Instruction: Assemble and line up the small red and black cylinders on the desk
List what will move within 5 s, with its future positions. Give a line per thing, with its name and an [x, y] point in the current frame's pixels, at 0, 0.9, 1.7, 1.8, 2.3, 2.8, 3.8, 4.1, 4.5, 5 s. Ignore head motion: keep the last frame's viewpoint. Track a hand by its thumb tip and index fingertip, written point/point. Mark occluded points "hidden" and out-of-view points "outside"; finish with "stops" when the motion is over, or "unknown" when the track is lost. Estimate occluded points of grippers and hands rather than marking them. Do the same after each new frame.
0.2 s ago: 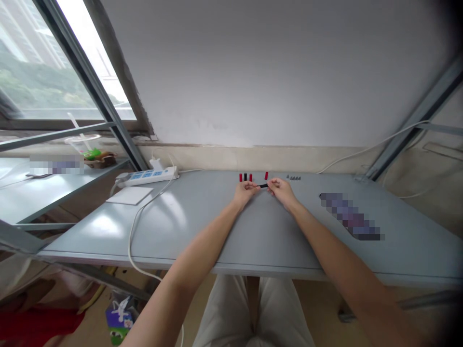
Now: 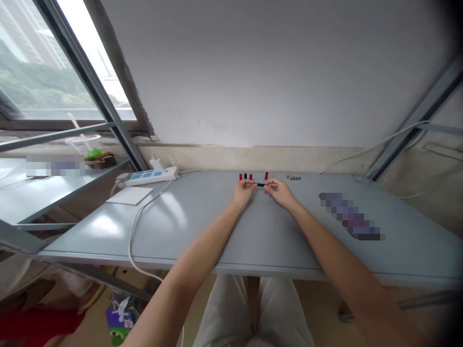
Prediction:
small red cylinder: [266, 175] [266, 175] [266, 175] [266, 175] [266, 175] [266, 177] [260, 185] [260, 185] [264, 189] [267, 182]
left hand: [257, 185]/[255, 184] [252, 181]/[253, 183] [251, 184]/[252, 187] [253, 186]/[254, 189] [260, 192]/[257, 200] [258, 190]/[258, 199] [255, 184]/[256, 184] [256, 184]/[256, 184] [263, 189]/[262, 190] [253, 185]/[255, 188]

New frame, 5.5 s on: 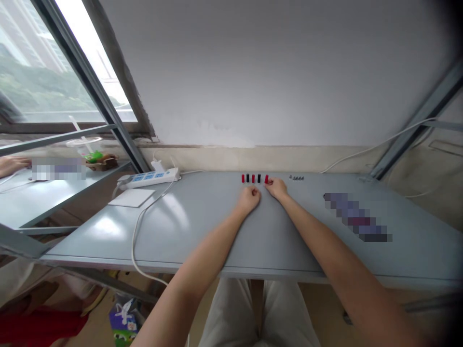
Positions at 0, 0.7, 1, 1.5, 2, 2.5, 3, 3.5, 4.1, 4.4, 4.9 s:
small red cylinder: [267, 179] [267, 179] [267, 179] [267, 179] [267, 179] [267, 179] [268, 180] [265, 189] [259, 186] [262, 189] [269, 187]
left hand: [258, 193]/[260, 196] [261, 197]/[264, 199] [262, 197]/[264, 200] [262, 198]/[264, 199] [262, 198]/[263, 200] [261, 196]/[263, 199] [260, 194]/[262, 197] [262, 188]/[263, 187] [256, 183]/[257, 184] [260, 188]/[260, 188] [262, 190]/[263, 189]
right hand: [265, 185]/[266, 185] [271, 194]/[270, 188] [270, 194]/[269, 188] [270, 194]/[269, 188] [271, 193]/[272, 190] [267, 188]/[269, 185] [266, 186]/[267, 186] [268, 192]/[267, 192] [268, 195]/[269, 194] [263, 191]/[263, 192] [268, 191]/[269, 193]

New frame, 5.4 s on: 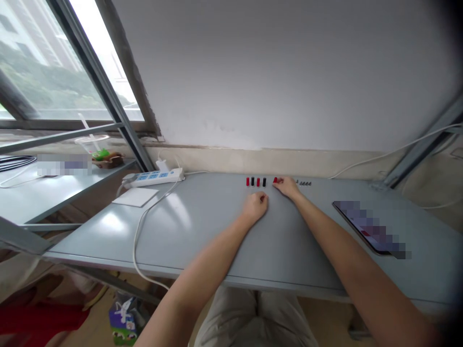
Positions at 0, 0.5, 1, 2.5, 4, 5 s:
left hand: [267, 198]/[268, 202] [268, 198]/[269, 203] [268, 199]/[269, 203] [265, 187]/[266, 185] [270, 190]/[270, 187] [275, 187]/[274, 185]
right hand: [274, 184]/[275, 185] [274, 184]/[275, 185] [277, 184]/[277, 185] [275, 184]/[276, 194] [285, 192]/[285, 190] [279, 188]/[279, 188]

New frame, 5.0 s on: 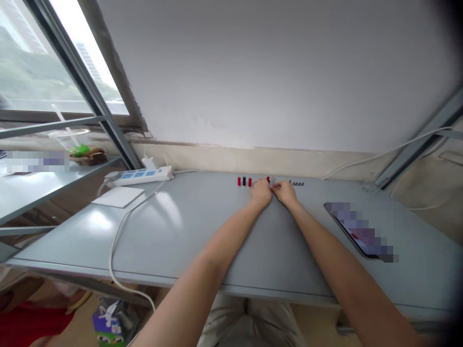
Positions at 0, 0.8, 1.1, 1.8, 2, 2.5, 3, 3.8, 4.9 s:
small black cylinder: [245, 181] [245, 181] [245, 181] [245, 181] [245, 181] [245, 181] [245, 181] [245, 181] [261, 187]
small red cylinder: [250, 182] [250, 182] [252, 184] [260, 188] [260, 189] [258, 190] [266, 189] stops
left hand: [267, 188]/[266, 186] [257, 195]/[256, 179] [251, 191]/[250, 177] [255, 187]/[258, 185] [254, 187]/[257, 184] [254, 186]/[256, 184] [265, 187]/[265, 186] [265, 193]/[262, 188] [254, 184]/[257, 181]
right hand: [272, 188]/[272, 189] [271, 188]/[271, 188] [274, 192]/[275, 193] [266, 184]/[268, 193] [265, 186]/[268, 194] [268, 195]/[268, 195] [274, 192]/[275, 193] [272, 192]/[273, 192] [265, 181]/[265, 193]

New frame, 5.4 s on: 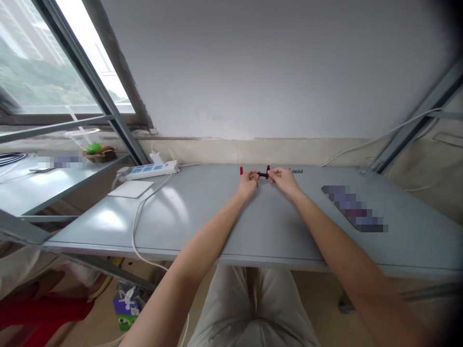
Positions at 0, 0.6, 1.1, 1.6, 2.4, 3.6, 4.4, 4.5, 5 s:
small red cylinder: [241, 171] [241, 171] [241, 171] [241, 171] [241, 171] [242, 179] [255, 175] stops
left hand: [257, 176]/[260, 172] [255, 177]/[257, 175] [262, 176]/[261, 177] [261, 180]/[258, 181] [266, 181]/[265, 181] [238, 177]/[243, 175] [251, 173]/[256, 175] [249, 173]/[254, 175] [254, 175]/[255, 175]
right hand: [266, 170]/[269, 178] [267, 177]/[266, 176] [267, 181]/[264, 179] [273, 184]/[272, 183] [272, 183]/[272, 184] [273, 183]/[273, 183] [262, 174]/[262, 182] [263, 176]/[263, 181] [273, 185]/[273, 184]

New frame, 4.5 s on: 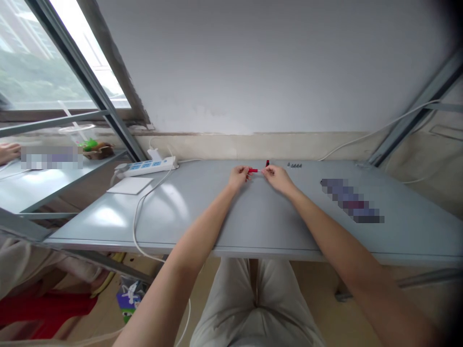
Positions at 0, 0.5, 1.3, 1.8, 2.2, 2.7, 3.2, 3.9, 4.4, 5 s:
small red cylinder: [252, 171] [252, 167] [266, 176] [267, 178] [266, 177] [268, 173] [270, 174] [261, 169] [239, 167] [240, 169]
left hand: [249, 168]/[254, 170] [253, 169]/[254, 169] [268, 181]/[265, 181] [268, 180]/[269, 173] [263, 176]/[266, 176] [264, 173]/[266, 171] [267, 175]/[267, 174] [266, 172]/[266, 173] [239, 173]/[240, 170] [243, 174]/[240, 175]
right hand: [262, 171]/[262, 175] [273, 179]/[272, 179] [273, 181]/[274, 181] [273, 181]/[275, 180] [277, 180]/[277, 179] [280, 180]/[279, 177] [274, 177]/[271, 174] [268, 175]/[264, 172] [268, 176]/[264, 176] [268, 176]/[265, 177]

